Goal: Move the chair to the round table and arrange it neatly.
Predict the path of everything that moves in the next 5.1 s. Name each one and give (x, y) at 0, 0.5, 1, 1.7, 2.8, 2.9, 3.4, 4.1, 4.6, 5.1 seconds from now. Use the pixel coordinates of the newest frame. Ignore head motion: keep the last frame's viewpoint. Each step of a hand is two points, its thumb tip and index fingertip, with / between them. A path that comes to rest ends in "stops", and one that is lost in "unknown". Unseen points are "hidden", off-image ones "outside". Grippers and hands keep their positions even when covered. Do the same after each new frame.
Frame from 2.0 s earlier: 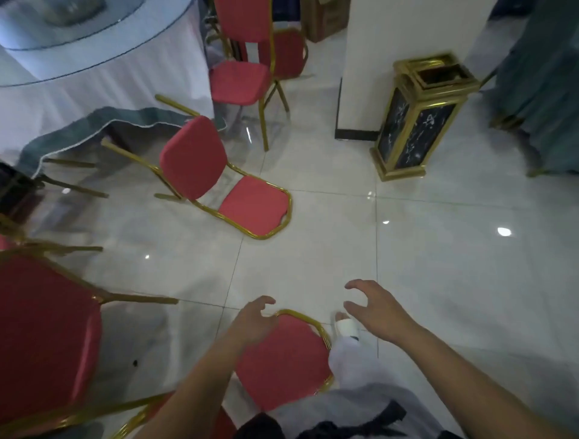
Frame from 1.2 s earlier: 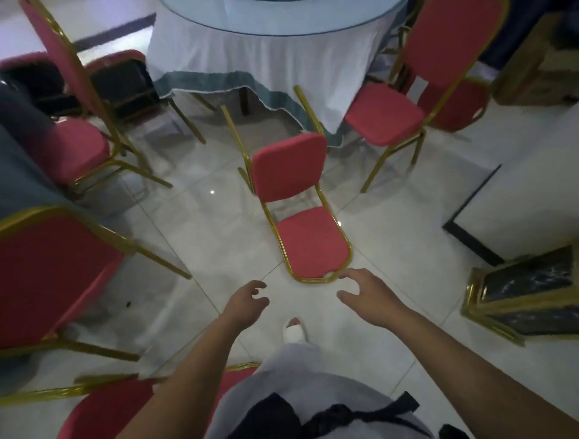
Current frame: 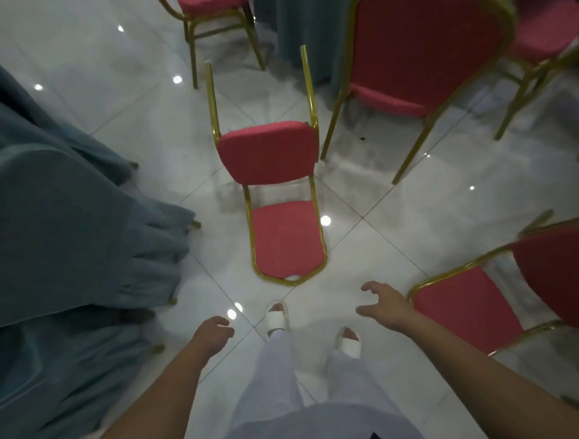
red chair with gold frame: (276, 181) (276, 181) (280, 224) (243, 165) (235, 33) (235, 30) (260, 41) (260, 41) hidden hidden
left hand: (232, 336)/(229, 327) (253, 281)/(250, 277) (259, 258)/(259, 261) (207, 225)/(203, 219) (172, 10)/outside (191, 15)/outside (268, 16)/outside (379, 88)/(405, 80) (515, 96)/(537, 90) outside
right hand: (355, 310)/(361, 289) (316, 269)/(326, 265) (314, 252)/(319, 251) (306, 216)/(307, 212) outside outside (321, 47)/(344, 59) (422, 132)/(438, 139) (559, 128)/(575, 127) outside

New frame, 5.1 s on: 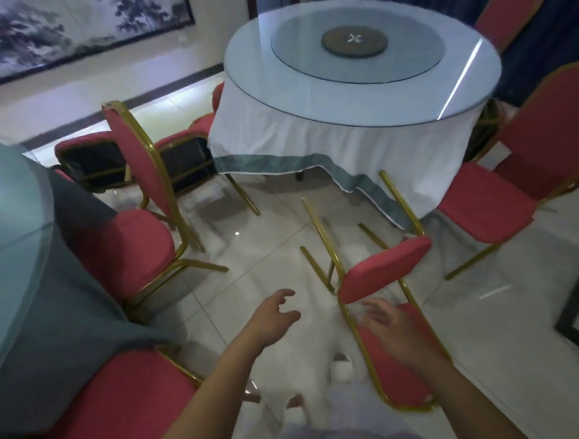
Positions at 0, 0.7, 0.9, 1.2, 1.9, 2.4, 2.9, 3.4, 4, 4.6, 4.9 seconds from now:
red chair with gold frame: (187, 163) (187, 163) (187, 163) (187, 163) (187, 163) (182, 157) (197, 181) (207, 176) (210, 180) (203, 163) (191, 135)
left hand: (297, 311)/(294, 291) (243, 194)/(237, 187) (226, 171)/(220, 167) (199, 131)/(194, 129) (154, 111)/(150, 114) (144, 130)/(140, 132) (152, 155)/(154, 164) (168, 154)/(166, 166) (176, 158)/(176, 172) (170, 147)/(166, 160) (157, 122)/(150, 132)
right hand: (357, 318)/(357, 304) (283, 162)/(281, 160) (264, 141)/(264, 140) (233, 109)/(234, 108) (187, 90)/(188, 92) (176, 101)/(179, 104) (203, 126)/(212, 133) (218, 125)/(219, 128) (207, 141)/(222, 147) (208, 127)/(221, 134) (201, 105)/(215, 114)

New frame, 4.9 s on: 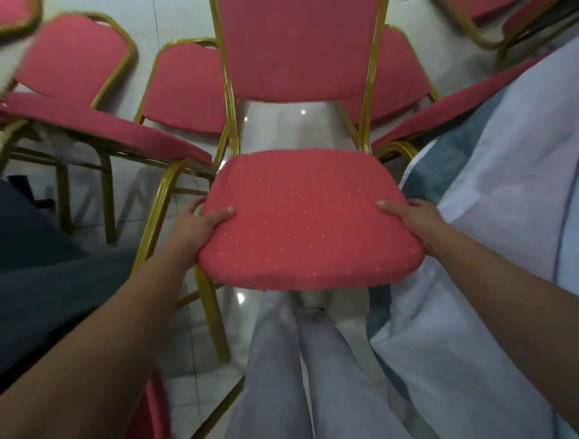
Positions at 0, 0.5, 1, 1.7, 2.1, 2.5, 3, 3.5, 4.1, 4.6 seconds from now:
red chair with gold frame: (308, 186) (310, 217) (348, 299) (371, 398) outside outside outside hidden hidden hidden
left hand: (235, 207)/(211, 197) (256, 283)/(225, 257) (277, 385)/(243, 350) (216, 340)/(176, 255) outside outside outside outside (179, 275)/(178, 224) outside
right hand: (374, 201)/(392, 205) (360, 280)/(384, 250) outside/(389, 424) outside unknown

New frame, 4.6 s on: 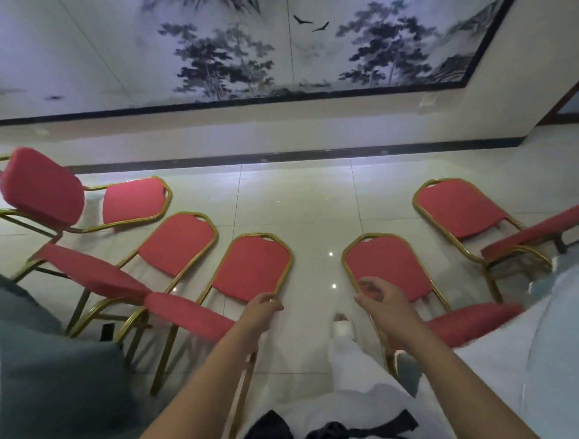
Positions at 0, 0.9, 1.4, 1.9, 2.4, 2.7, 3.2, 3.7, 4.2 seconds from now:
red chair with gold frame: (215, 308) (215, 308) (215, 308) (215, 308) (215, 308) (251, 270) (253, 264) (209, 216) (172, 236)
left hand: (281, 307)/(279, 298) (235, 169)/(234, 175) (222, 187)/(221, 186) (278, 185)/(276, 193) (288, 231)/(290, 236) (283, 260)/(289, 259) (286, 255)/(292, 255) (270, 194)/(274, 196) (239, 214)/(239, 211)
right hand: (355, 294)/(356, 281) (266, 95)/(263, 95) (205, 109)/(201, 113) (220, 146)/(219, 150) (244, 212)/(240, 214) (242, 242)/(230, 240) (242, 235)/(239, 236) (203, 172)/(203, 173) (155, 167)/(160, 177)

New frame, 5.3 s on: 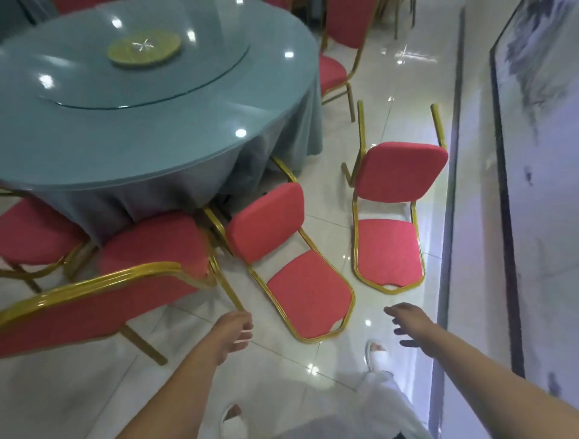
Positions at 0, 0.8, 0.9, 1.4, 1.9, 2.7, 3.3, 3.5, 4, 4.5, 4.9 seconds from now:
red chair with gold frame: (282, 249) (282, 249) (282, 249) (293, 270) (289, 270) (277, 208) (255, 206) stops
left hand: (249, 317)/(251, 317) (324, 342)/(322, 340) (311, 338)/(308, 338) (298, 316)/(288, 324) (298, 313)/(297, 315) (272, 236)/(277, 238) (339, 246)/(322, 232) (382, 251)/(371, 231) (404, 243)/(390, 224) (384, 245)/(370, 239) (368, 257)/(357, 254)
right hand: (385, 310)/(388, 314) (392, 302)/(394, 303) (381, 306)/(383, 304) (342, 287)/(346, 278) (344, 288)/(346, 289) (369, 160)/(372, 159) (428, 238)/(431, 220) (479, 262)/(487, 249) (499, 264)/(505, 260) (460, 247)/(467, 248) (415, 264)/(427, 265)

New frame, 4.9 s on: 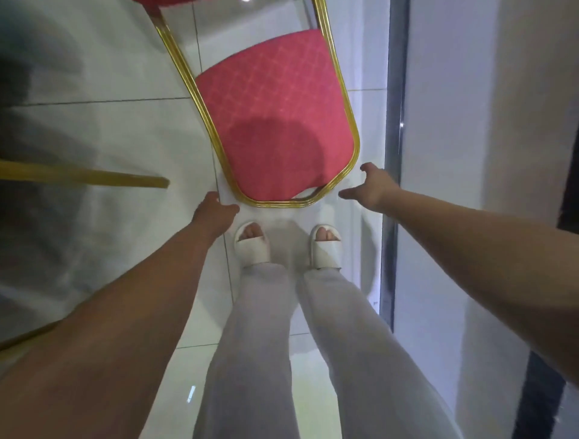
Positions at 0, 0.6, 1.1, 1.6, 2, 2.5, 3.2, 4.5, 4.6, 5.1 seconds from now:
red chair with gold frame: (271, 100) (274, 112) (266, 99) hidden hidden hidden hidden hidden hidden hidden
left hand: (238, 206)/(218, 194) (237, 167)/(231, 174) (187, 215)/(195, 234) unknown
right hand: (336, 192)/(360, 168) (329, 135)/(343, 132) (402, 144)/(421, 139) unknown

